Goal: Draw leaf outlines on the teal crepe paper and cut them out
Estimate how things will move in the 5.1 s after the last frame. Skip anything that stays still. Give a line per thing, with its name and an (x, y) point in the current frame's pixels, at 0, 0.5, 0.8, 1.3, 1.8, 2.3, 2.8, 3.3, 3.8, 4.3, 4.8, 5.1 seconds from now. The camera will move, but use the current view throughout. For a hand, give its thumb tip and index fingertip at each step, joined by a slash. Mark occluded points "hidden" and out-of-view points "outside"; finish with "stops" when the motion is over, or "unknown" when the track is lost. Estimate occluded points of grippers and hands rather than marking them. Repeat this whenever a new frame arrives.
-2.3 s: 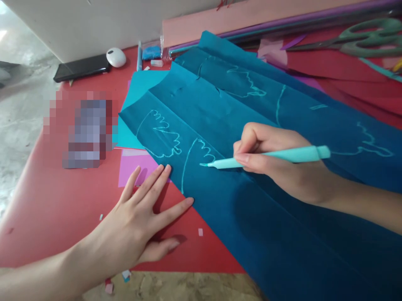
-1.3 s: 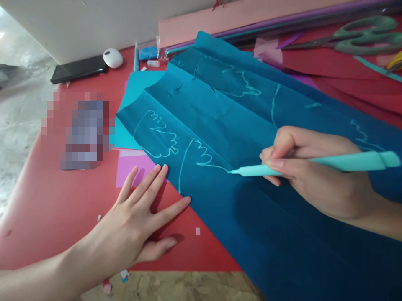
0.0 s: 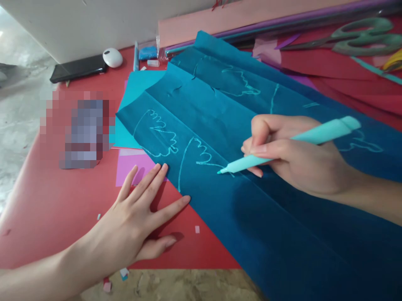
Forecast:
mint green marker pen: (290, 146) (295, 155) (296, 156) (309, 149) (290, 148) (298, 158) (303, 168) (316, 171) (311, 173) (315, 167) (311, 165) (312, 175)
teal crepe paper sheet: (272, 165) (272, 165) (272, 165) (272, 165) (272, 165) (282, 167) stops
left hand: (172, 225)/(189, 198) (174, 227)/(190, 197) (174, 225)/(188, 197) (174, 225)/(188, 198) (185, 236)/(188, 199) (216, 200)/(214, 192) (220, 215)/(235, 195) (219, 214)/(235, 195) (220, 215)/(234, 195) (219, 216)/(235, 195) (217, 225)/(233, 203) (217, 224)/(236, 205)
right hand: (247, 152)/(272, 154) (257, 157)/(279, 163) (257, 158)/(279, 164) (263, 152)/(288, 159) (251, 137)/(260, 150) (251, 151)/(270, 153) (257, 164)/(280, 173) (262, 166)/(292, 177) (258, 170)/(288, 180) (260, 165)/(286, 175) (260, 160)/(286, 170) (260, 167)/(284, 181)

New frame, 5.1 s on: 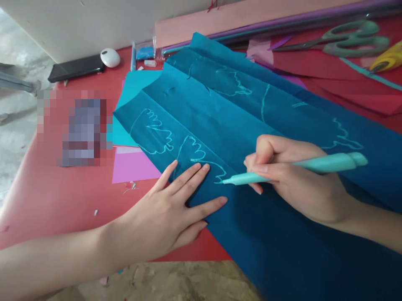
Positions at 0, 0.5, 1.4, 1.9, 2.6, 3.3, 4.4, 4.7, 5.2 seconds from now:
mint green marker pen: (294, 170) (286, 176) (296, 182) (288, 193) (298, 195) (291, 197) (295, 196) stops
left hand: (209, 219)/(227, 201) (208, 221)/(226, 201) (206, 221)/(226, 202) (205, 222)/(230, 205) (206, 221)/(228, 205) (206, 220)/(230, 206) (212, 225)/(234, 213) stops
right hand: (248, 163)/(269, 176) (243, 168)/(264, 180) (246, 173)/(271, 185) (238, 181)/(261, 195) (245, 181)/(269, 196) (239, 184)/(260, 198) (249, 187)/(269, 200) (253, 186)/(278, 198) (251, 183)/(275, 196)

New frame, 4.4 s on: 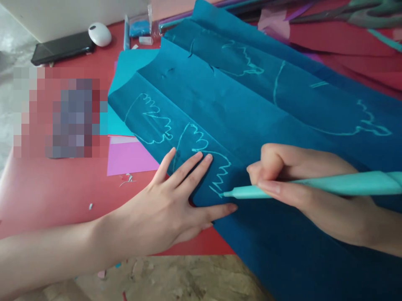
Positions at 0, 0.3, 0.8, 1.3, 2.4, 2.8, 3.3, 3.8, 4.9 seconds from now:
mint green marker pen: (313, 187) (315, 185) (314, 184) (315, 190) (303, 169) (269, 169) (289, 174) (288, 175) (286, 180)
left hand: (213, 218)/(237, 206) (214, 220)/(237, 208) (212, 221)/(236, 208) (214, 220)/(237, 205) (227, 298)/(236, 253) (217, 297)/(220, 240) (214, 285)/(223, 240) (215, 286)/(224, 239) (216, 289)/(223, 239)
right hand: (256, 178)/(281, 192) (262, 176)/(291, 190) (258, 173)/(287, 187) (262, 180)/(295, 193) (239, 154)/(261, 170) (223, 172)/(243, 175) (237, 171)/(264, 182) (238, 174)/(266, 184) (235, 177)/(261, 186)

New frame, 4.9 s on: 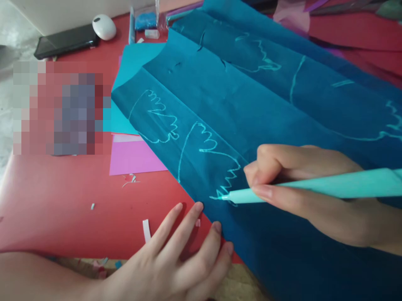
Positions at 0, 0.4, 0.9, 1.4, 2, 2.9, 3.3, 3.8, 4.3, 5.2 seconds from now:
mint green marker pen: (313, 189) (311, 189) (312, 189) (309, 192) (305, 179) (263, 181) (269, 178) (277, 176) (281, 175) (303, 143)
left hand: (224, 299)/(232, 245) (225, 300)/(233, 245) outside/(234, 247) (224, 300)/(236, 246) outside/(233, 248) outside/(232, 251) outside/(232, 248) outside/(235, 249) outside/(235, 248) outside/(233, 244)
right hand: (249, 181)/(281, 194) (238, 184)/(269, 194) (242, 182)/(275, 195) (242, 184)/(276, 197) (241, 176)/(271, 190) (215, 184)/(240, 188) (218, 181)/(243, 187) (221, 181)/(251, 188) (222, 182)/(252, 187) (237, 145)/(264, 149)

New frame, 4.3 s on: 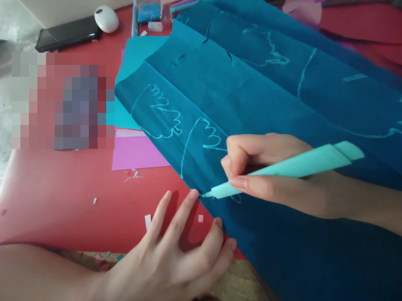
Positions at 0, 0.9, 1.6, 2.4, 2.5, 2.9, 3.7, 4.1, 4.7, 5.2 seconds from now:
mint green marker pen: (285, 171) (309, 139) (242, 113) (243, 124) (243, 126) outside (328, 11) (323, 14) hidden outside
teal crepe paper sheet: (294, 145) (294, 145) (294, 145) (294, 145) (294, 145) (294, 145) (306, 157) (306, 162) hidden (296, 126)
left hand: (224, 300)/(235, 243) outside/(234, 240) outside/(221, 236) outside/(222, 230) outside/(221, 229) outside/(224, 231) outside/(226, 235) outside/(227, 235) outside/(229, 243) (217, 258)/(217, 200)
right hand: (225, 177)/(255, 183) (240, 141)/(269, 145) (227, 122)/(210, 109) (224, 133)/(211, 118) (224, 136)/(213, 120) (314, 24)/(302, 9) (266, 67)/(309, 5) (265, 71)/(308, 9) unknown

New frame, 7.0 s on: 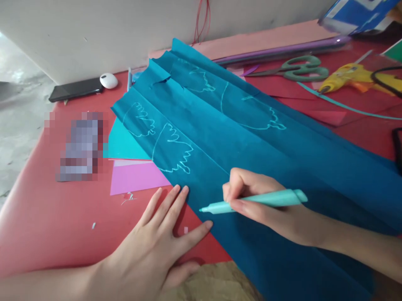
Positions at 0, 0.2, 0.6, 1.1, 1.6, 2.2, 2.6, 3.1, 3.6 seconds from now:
mint green marker pen: (254, 202) (249, 208) (247, 209) (247, 209) (247, 196) (248, 198) (252, 186) (251, 188) (258, 182)
right hand: (227, 201)/(245, 208) (223, 209)/(235, 211) (219, 208)/(232, 211) (219, 211)/(232, 212) (219, 192)/(233, 198) (220, 192)/(235, 199) (225, 176)/(236, 185) (225, 181)/(235, 187) (229, 173)/(241, 182)

